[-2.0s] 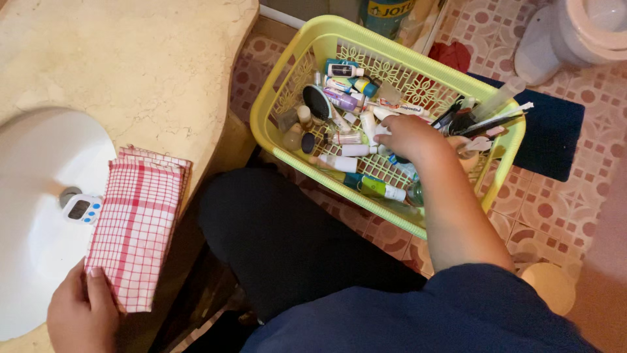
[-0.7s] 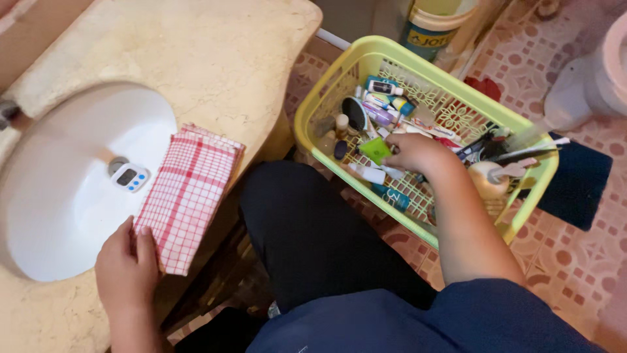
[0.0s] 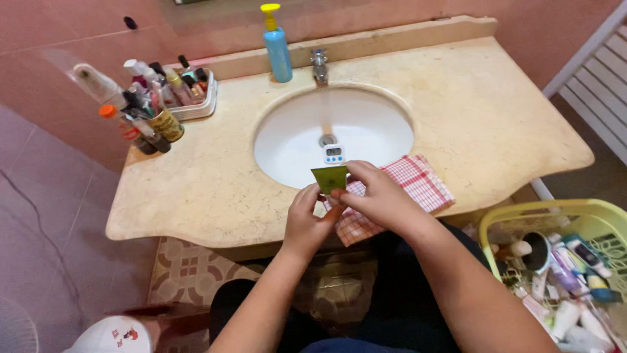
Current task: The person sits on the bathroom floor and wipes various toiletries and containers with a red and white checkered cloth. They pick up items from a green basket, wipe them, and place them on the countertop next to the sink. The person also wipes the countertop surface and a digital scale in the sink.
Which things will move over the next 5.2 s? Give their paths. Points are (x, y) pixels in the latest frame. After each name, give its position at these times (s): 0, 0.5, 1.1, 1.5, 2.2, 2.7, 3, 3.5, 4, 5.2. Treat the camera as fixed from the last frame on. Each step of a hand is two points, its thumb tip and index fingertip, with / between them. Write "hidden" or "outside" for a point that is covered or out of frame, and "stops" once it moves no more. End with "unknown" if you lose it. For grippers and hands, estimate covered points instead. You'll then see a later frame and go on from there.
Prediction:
green tube with white cap: (331, 182) (238, 76) (231, 51) (235, 54) hidden hidden hidden (226, 68) stops
small white bottle with red cap: outside outside outside outside outside (567, 352) (583, 343) (396, 170) (359, 173) (347, 190)
red and white checkered cloth: (402, 194) (378, 192) (390, 205) (386, 193) (376, 197) (377, 197) (383, 199) (364, 199) (383, 189) (382, 193)
left hand: (344, 206)/(333, 185) (251, 99)/(242, 96) (245, 78)/(229, 71) (246, 87)/(232, 81) (342, 201)/(342, 186) (332, 200)/(327, 185) (339, 203)/(335, 186) (341, 216)/(324, 180) (340, 215)/(327, 175) (342, 227)/(315, 187)
right hand: (334, 197)/(333, 170) (360, 215)/(363, 197) (372, 239)/(377, 210) (368, 225)/(369, 199) (383, 223)/(395, 227) outside (591, 344)/(608, 348) (408, 176)/(419, 163) (342, 173)/(354, 164) (350, 214)/(353, 190)

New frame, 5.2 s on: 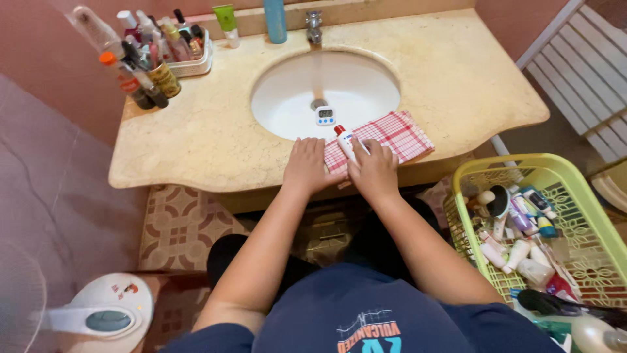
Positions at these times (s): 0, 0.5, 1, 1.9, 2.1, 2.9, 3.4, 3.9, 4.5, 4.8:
small white bottle with red cap: (347, 144) (366, 137) (345, 133) (409, 131) (400, 118) (360, 127) (363, 140) (382, 118) (365, 124) (381, 129)
red and white checkered cloth: (380, 145) (409, 147) (353, 146) (394, 150) (366, 149) (376, 143) (400, 147) (365, 149) (354, 149) (382, 146)
left hand: (343, 177)/(317, 141) (371, 170)/(350, 138) (331, 179)/(298, 142) (368, 176)/(340, 138) (351, 170)/(320, 134) (344, 173)/(319, 136) (362, 174)/(340, 138) (345, 175)/(314, 138) (334, 177)/(303, 140) (355, 173)/(326, 136)
right hand: (351, 165)/(354, 142) (367, 159)/(371, 136) (342, 150)/(344, 129) (403, 150)/(406, 130) (391, 137)/(391, 117) (347, 155)/(355, 128) (364, 163)/(370, 135) (375, 135)/(374, 118) (356, 144)/(357, 128) (379, 148)/(378, 131)

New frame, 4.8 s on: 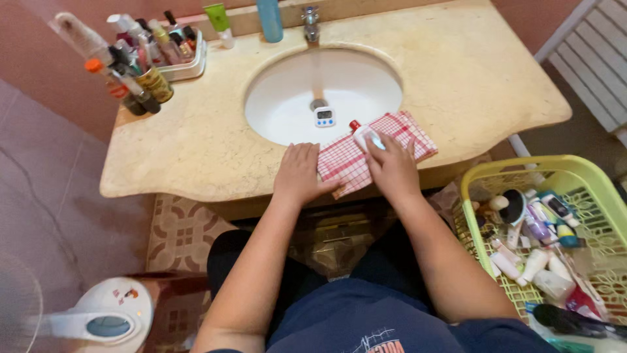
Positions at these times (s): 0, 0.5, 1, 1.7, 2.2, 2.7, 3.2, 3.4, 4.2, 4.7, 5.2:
small white bottle with red cap: (366, 138) (363, 157) (330, 163) (377, 130) (376, 136) (326, 153) (365, 127) (345, 146) (305, 129) (232, 37) (238, 14)
red and white checkered cloth: (370, 153) (395, 155) (366, 156) (362, 159) (375, 153) (367, 151) (340, 158) (373, 148) (359, 147) stops
left hand: (343, 182)/(312, 143) (359, 186)/(334, 144) (332, 187)/(305, 151) (337, 186)/(308, 147) (346, 181)/(318, 141) (332, 183)/(304, 147) (320, 185)/(289, 147) (340, 180)/(311, 140) (323, 145)/(315, 130) (236, 50)/(230, 41) (246, 26)/(240, 22)
right hand: (368, 156)/(366, 138) (369, 175)/(367, 157) (334, 185)/(330, 167) (375, 149)/(374, 130) (375, 154)/(374, 133) (337, 168)/(339, 141) (360, 145)/(367, 122) (352, 161)/(356, 138) (318, 163)/(323, 123) (360, 123)/(366, 107) (361, 126)/(363, 113)

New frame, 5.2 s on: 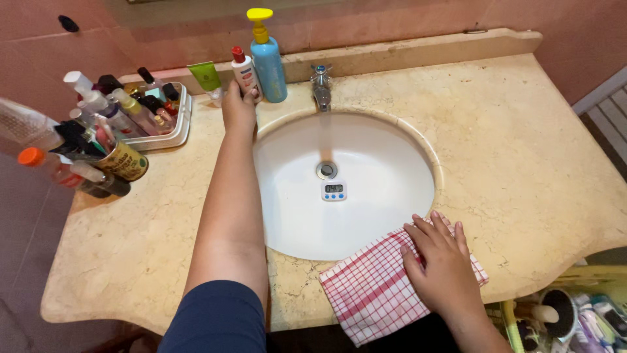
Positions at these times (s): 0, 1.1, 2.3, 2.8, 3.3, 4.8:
red and white checkered cloth: (395, 281) (387, 285) (369, 268) (371, 271) (369, 269) (375, 254)
left hand: (254, 91)/(247, 85) (359, 303)/(351, 275) (340, 291)/(334, 272) (342, 296)/(337, 275) (342, 294)/(336, 274) (351, 285)/(334, 282)
right hand: (406, 251)/(407, 227) (426, 301)/(422, 277) outside outside outside outside

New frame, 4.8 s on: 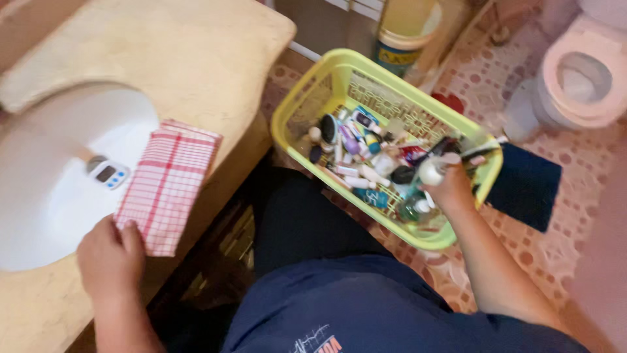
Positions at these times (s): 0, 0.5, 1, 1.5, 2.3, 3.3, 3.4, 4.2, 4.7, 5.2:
large cream pump bottle with teal label: (431, 173) (408, 102) (105, 54) outside outside outside outside (30, 22) stops
red and white checkered cloth: (168, 186) (188, 177) stops
left hand: (131, 223)/(122, 234) (98, 198)/(82, 197) (3, 137)/outside (9, 124)/(23, 139) (8, 125)/(30, 138) outside/(23, 135) outside/(23, 136) (127, 144)/(126, 155) (187, 146)/(186, 142) (173, 147)/(172, 147)
right hand: (419, 187)/(438, 162) (405, 119)/(430, 102) (98, 48)/outside outside (9, 46)/outside (7, 30)/outside (1, 30)/outside (364, 131)/(365, 125) (456, 153)/(460, 157) (430, 158)/(442, 171)

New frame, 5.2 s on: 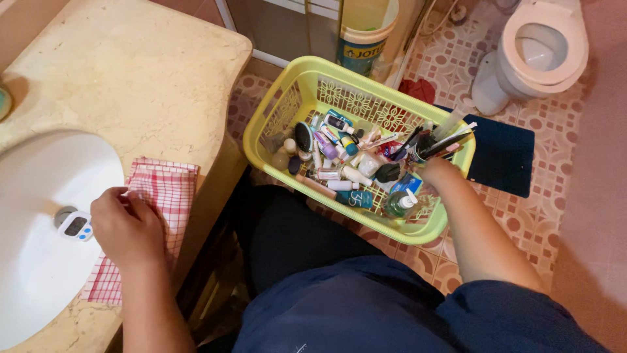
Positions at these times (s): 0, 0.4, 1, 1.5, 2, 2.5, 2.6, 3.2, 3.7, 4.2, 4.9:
clear soap dispenser with red and green label: (399, 203) (401, 208) (307, 130) outside outside outside outside outside outside outside outside
red and white checkered cloth: (152, 224) (152, 224) (152, 224) (152, 224) (152, 224) (152, 224) (152, 224) (152, 224) (152, 224) (152, 224) (187, 210)
left hand: (133, 203)/(131, 202) (143, 200)/(139, 201) outside outside outside outside outside outside outside (28, 189)/(43, 194) (121, 236)/(111, 226)
right hand: (409, 169)/(423, 182) (408, 205)/(420, 203) (326, 105)/(327, 91) outside outside outside outside outside outside outside (104, 163)/(121, 153)

